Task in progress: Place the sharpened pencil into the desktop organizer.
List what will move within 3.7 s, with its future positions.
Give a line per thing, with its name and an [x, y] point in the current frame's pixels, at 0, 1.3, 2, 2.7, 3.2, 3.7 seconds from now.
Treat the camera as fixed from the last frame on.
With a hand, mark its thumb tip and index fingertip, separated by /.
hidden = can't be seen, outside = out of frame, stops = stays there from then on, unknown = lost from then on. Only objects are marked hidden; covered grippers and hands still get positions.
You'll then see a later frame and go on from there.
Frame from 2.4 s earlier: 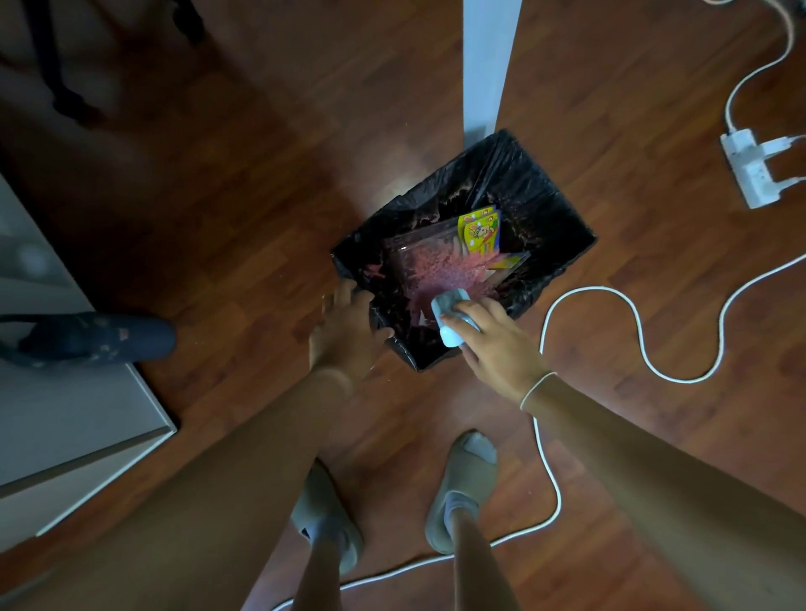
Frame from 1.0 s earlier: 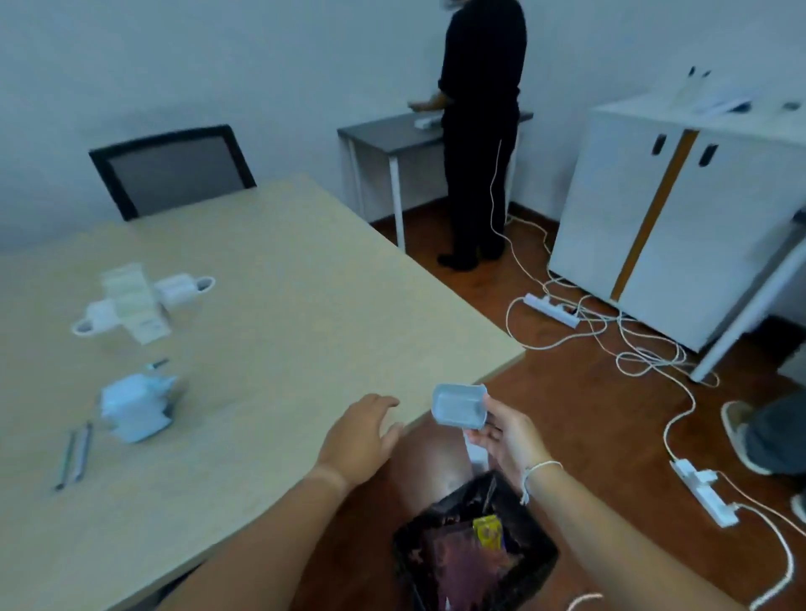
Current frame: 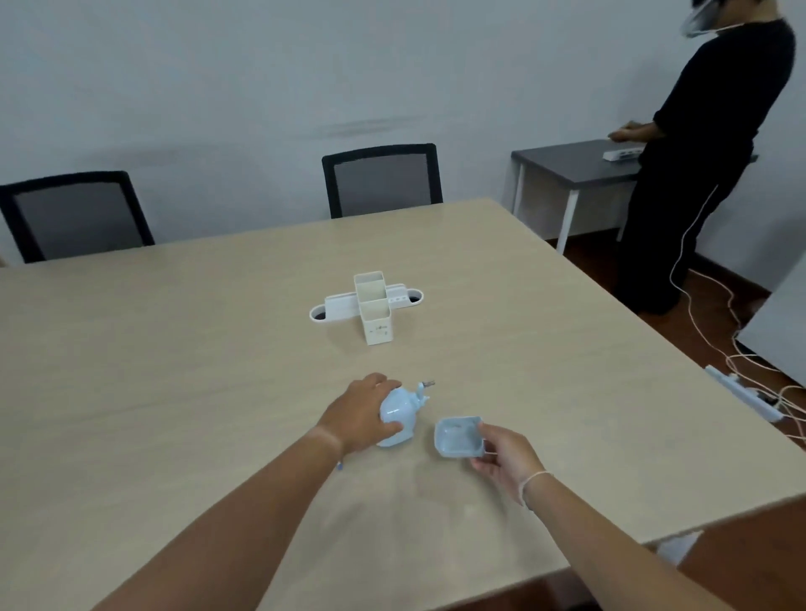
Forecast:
teal pencil: [325, 442] [325, 442] [325, 442] [280, 435] [276, 348] [352, 279]
blue pencil with red tip: [339, 439] [339, 439] [339, 439] [333, 428] [333, 317] [386, 286]
left hand: [400, 423]/[398, 380] [393, 418]/[395, 384] [317, 441]/[310, 438] [274, 450]/[273, 448] [274, 360]/[276, 351] [355, 285]/[356, 280]
right hand: [475, 430]/[466, 433] [426, 403]/[413, 422] [361, 388]/[350, 387] [333, 437]/[335, 421] [327, 324]/[327, 318] [388, 281]/[389, 288]

